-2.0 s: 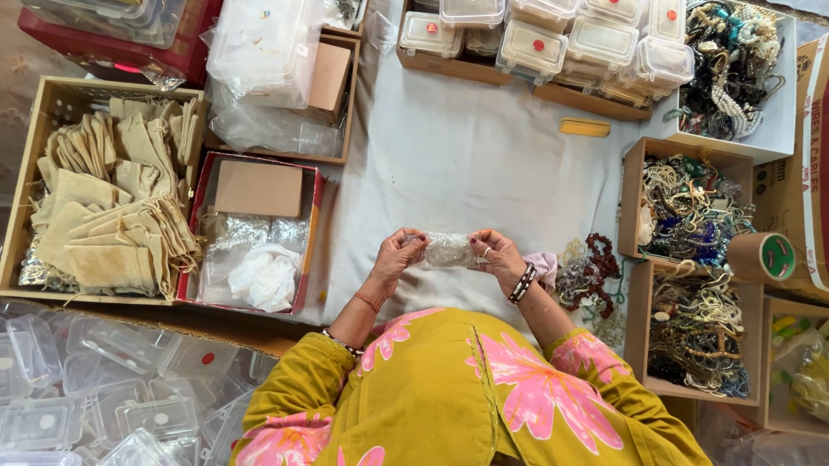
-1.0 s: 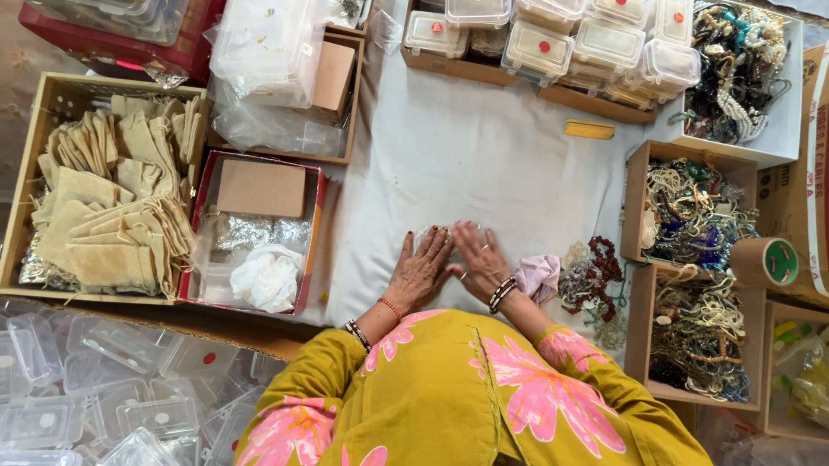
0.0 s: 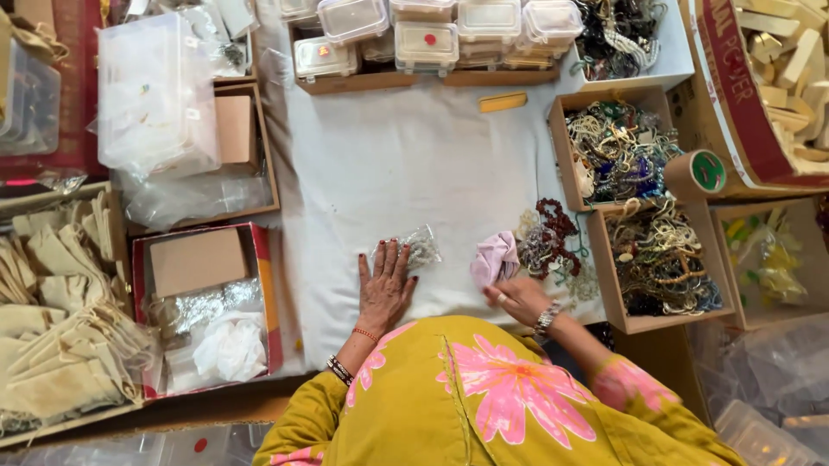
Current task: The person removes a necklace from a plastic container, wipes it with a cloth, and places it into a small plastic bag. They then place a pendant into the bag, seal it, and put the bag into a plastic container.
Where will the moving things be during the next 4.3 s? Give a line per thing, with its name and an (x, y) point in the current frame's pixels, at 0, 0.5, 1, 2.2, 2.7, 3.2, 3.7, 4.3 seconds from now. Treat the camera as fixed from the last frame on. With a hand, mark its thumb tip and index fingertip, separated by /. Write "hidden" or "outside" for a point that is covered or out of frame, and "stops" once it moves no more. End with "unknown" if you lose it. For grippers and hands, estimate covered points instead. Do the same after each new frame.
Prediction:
left hand: (415, 278)/(406, 244) (414, 275)/(403, 242) (412, 276)/(399, 245) (395, 310)/(370, 292) (395, 307)/(371, 290) (399, 310)/(377, 288) (383, 304)/(371, 285) (400, 310)/(375, 285)
right hand: (490, 291)/(494, 303) (488, 301)/(494, 297) (410, 276)/(406, 232) (434, 273)/(425, 236) stops

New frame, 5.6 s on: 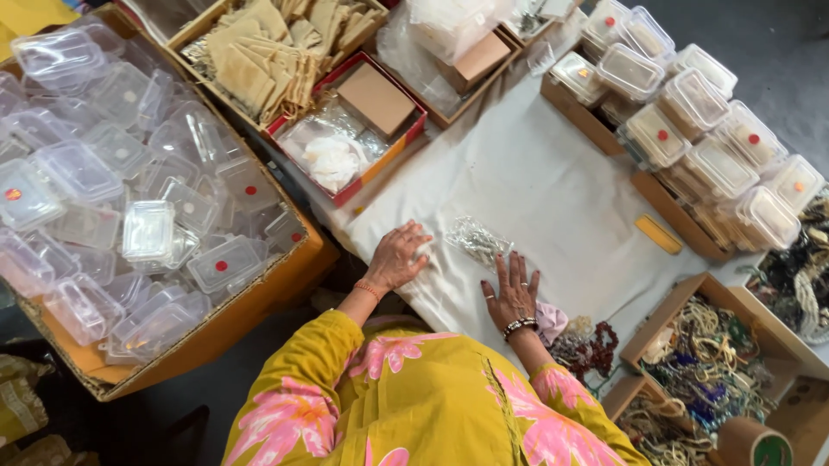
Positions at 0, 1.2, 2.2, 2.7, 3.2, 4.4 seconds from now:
clear plastic container with hinged lid: (155, 97) (155, 97) (155, 97) (155, 97) (142, 95) (497, 226)
clear lidded plastic container: (148, 229) (159, 225) (191, 211) stops
left hand: (423, 263)/(428, 238) (181, 234)/(125, 241) (131, 184)/(116, 177) (155, 126)/(126, 124) (117, 98)/(118, 105) (458, 243)/(472, 221)
right hand: (484, 284)/(500, 254) (489, 289)/(505, 258) (490, 291)/(506, 261) (484, 293)/(501, 264) (496, 282)/(503, 266) (524, 301)/(549, 289)

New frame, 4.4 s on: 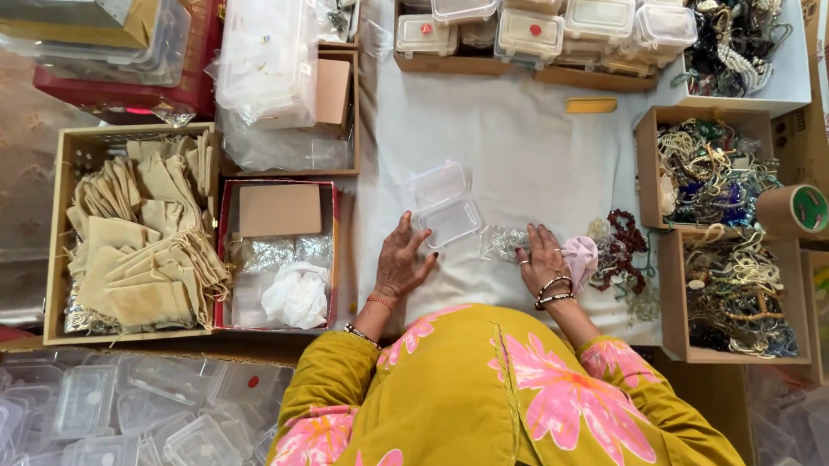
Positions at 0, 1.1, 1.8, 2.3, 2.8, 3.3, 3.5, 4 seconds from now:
small clear plastic bag with jewelry: (504, 242) (506, 236) (438, 235) (445, 232) (443, 232) (446, 231) (448, 231) (442, 228)
left hand: (432, 257)/(427, 231) (423, 243)/(414, 219) (420, 245)/(421, 220) (423, 245)/(419, 223) (426, 243)/(419, 221) (434, 248)/(432, 221) (434, 248)/(434, 222) (420, 237)/(406, 208)
right hand: (518, 250)/(527, 223) (515, 249)/(518, 236) (452, 230)/(446, 221) (466, 224)/(474, 197) (459, 222)/(468, 201) (468, 229)/(473, 209) (464, 232)/(469, 214) (465, 228)/(467, 218)

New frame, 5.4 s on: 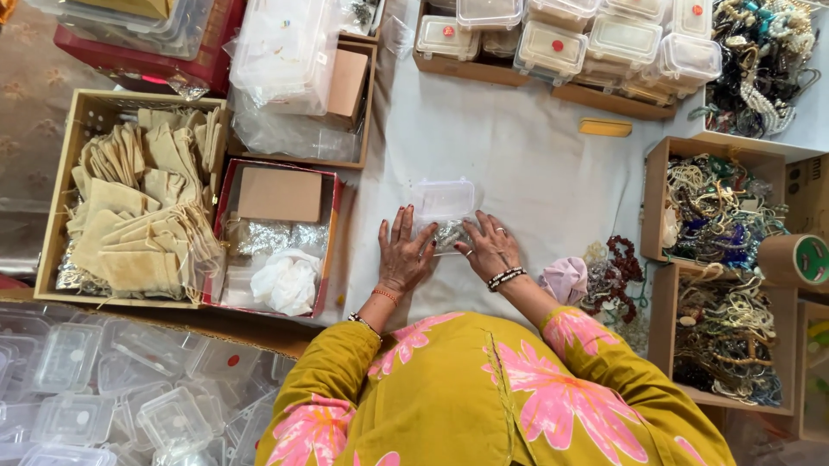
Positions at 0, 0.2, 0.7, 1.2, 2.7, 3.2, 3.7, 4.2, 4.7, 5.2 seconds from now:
clear plastic container with hinged lid: (446, 223) (446, 223) (449, 225) (449, 225) (456, 239) (453, 240) (462, 244) stops
left hand: (433, 245)/(434, 224) (432, 244)/(435, 223) (431, 245)/(430, 221) (430, 247)/(430, 228) (430, 234)/(427, 223) (435, 265)/(439, 242) (445, 249)/(442, 231) (446, 246)/(440, 218) (444, 239)/(440, 222) (444, 234)/(441, 222)
right hand: (458, 246)/(466, 220) (458, 245)/(466, 222) (462, 250)/(468, 222) (467, 247)/(470, 223) (492, 248)/(494, 239) (479, 268)/(477, 236) (484, 254)/(486, 232) (492, 238)/(490, 226) (487, 237)/(483, 224) (478, 249)/(482, 225)

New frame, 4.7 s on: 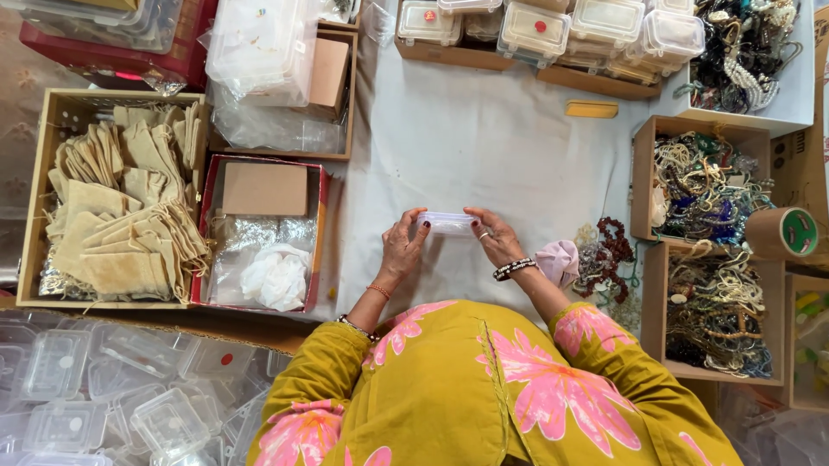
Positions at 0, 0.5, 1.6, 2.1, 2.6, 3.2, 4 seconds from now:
small clear plastic bag with jewelry: hidden hidden hidden hidden hidden (451, 231) (548, 68)
clear plastic container with hinged lid: (447, 223) (448, 224) (448, 227) (449, 227) (453, 228) (451, 230) (547, 66)
right hand: (472, 222)/(467, 209) (462, 234)/(466, 210) (469, 239)/(467, 212) (472, 238)/(470, 210) (474, 239)/(478, 215) (491, 228)/(489, 210) (577, 75)/(574, 69)

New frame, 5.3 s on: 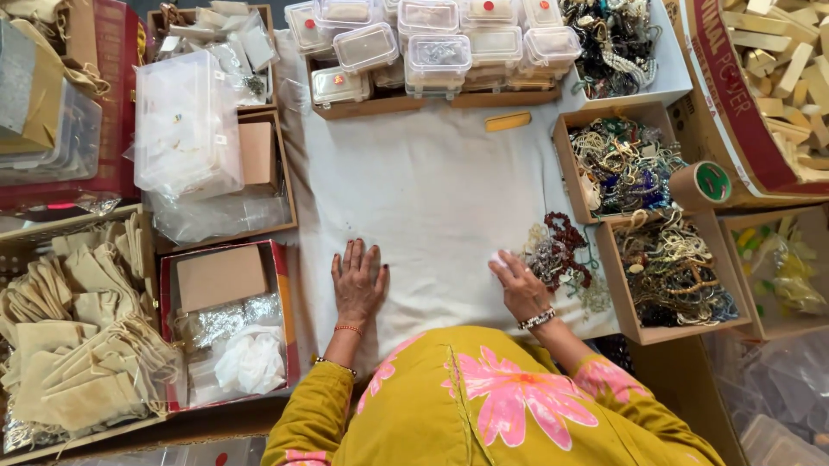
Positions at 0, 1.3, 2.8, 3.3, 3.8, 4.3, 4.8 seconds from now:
clear plastic container with round sticker: hidden hidden (273, 465) (273, 465) (261, 443) outside (401, 263)
pink cloth: (509, 268) (469, 271) (478, 272) stops
left hand: (383, 268)/(373, 247) (379, 275)/(367, 255) (190, 464)/outside (236, 461)/(231, 463) (285, 438)/(238, 431) outside/(148, 465) (404, 285)/(378, 261)
right hand: (503, 274)/(491, 263) (460, 287)/(453, 262) (464, 285)/(454, 259) (465, 286)/(456, 262) (471, 288)/(461, 264) stops

